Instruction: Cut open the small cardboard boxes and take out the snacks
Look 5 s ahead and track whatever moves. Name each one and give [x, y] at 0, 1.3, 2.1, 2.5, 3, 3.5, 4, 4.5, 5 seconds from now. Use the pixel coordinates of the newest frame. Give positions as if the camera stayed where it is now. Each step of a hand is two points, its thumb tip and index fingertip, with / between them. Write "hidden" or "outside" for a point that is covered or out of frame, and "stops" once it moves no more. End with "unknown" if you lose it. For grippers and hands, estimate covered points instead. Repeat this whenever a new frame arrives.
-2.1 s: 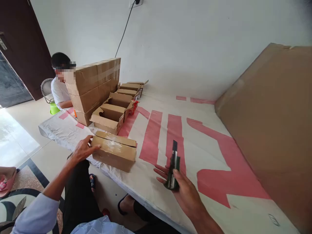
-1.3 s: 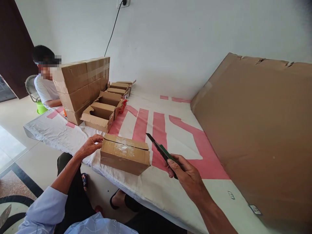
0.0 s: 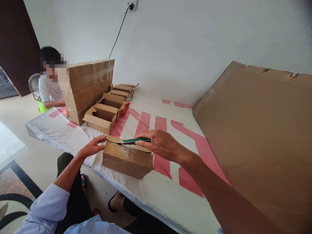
small cardboard box: [127, 158] [131, 155] [134, 153] [131, 155] [132, 155] [132, 159] [135, 158] stops
green-handled knife: [136, 140] [171, 148] [198, 185] [225, 207] stops
left hand: [110, 148]/[113, 142] [112, 147]/[114, 141] [112, 149]/[116, 138] [109, 159]/[112, 134] [111, 162]/[116, 135] [112, 164]/[116, 136] [118, 152]/[117, 139] [108, 143]/[106, 130] [121, 156]/[115, 138]
right hand: [135, 141]/[136, 146] [165, 149]/[169, 158] [192, 190]/[195, 184] [152, 169]/[151, 161] [143, 163]/[146, 153] [145, 160]/[146, 155] [161, 155]/[156, 161] [167, 163]/[165, 165] [152, 160]/[150, 158]

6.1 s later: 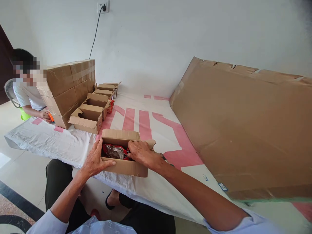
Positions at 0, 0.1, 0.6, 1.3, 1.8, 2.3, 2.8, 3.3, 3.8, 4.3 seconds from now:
small cardboard box: [124, 155] [124, 156] [126, 156] [127, 157] [127, 157] [130, 164] stops
red snack packet: [116, 152] [116, 153] [118, 153] [118, 154] [124, 145] [129, 128] [134, 142] [127, 140] [128, 139] [130, 139]
right hand: [130, 153]/[130, 152] [132, 152]/[131, 150] [135, 151]/[134, 153] [135, 151]/[133, 154] [136, 133]/[128, 136] [137, 111]/[131, 116] [133, 112]/[131, 106] [127, 139]/[124, 133] [131, 134]/[126, 130] [135, 128]/[130, 132]

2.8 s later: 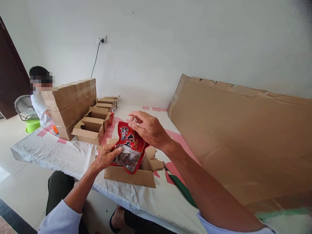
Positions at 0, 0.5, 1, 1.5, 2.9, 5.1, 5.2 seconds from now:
red snack packet: [129, 148] [125, 147] [126, 147] [127, 147] [127, 139] [122, 137] [122, 138]
left hand: [123, 148]/[124, 153] [120, 140]/[121, 145] [119, 135]/[120, 142] [121, 139]/[121, 144] [118, 145]/[118, 148] [116, 136]/[112, 137] [115, 135]/[111, 138]
right hand: [131, 124]/[129, 119] [127, 149]/[125, 143] [131, 143]/[127, 140] [134, 139]/[131, 142] [129, 152]/[126, 152] unknown

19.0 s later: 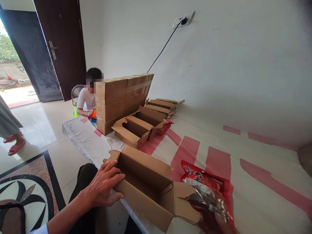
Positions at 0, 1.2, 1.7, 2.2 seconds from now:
small cardboard box: [145, 187] [140, 183] [136, 179] [136, 179]
red snack packet: hidden hidden [180, 170] [172, 147]
left hand: [122, 196]/[126, 178] [117, 167]/[118, 155] [131, 138]/[127, 140] [134, 136]/[131, 136]

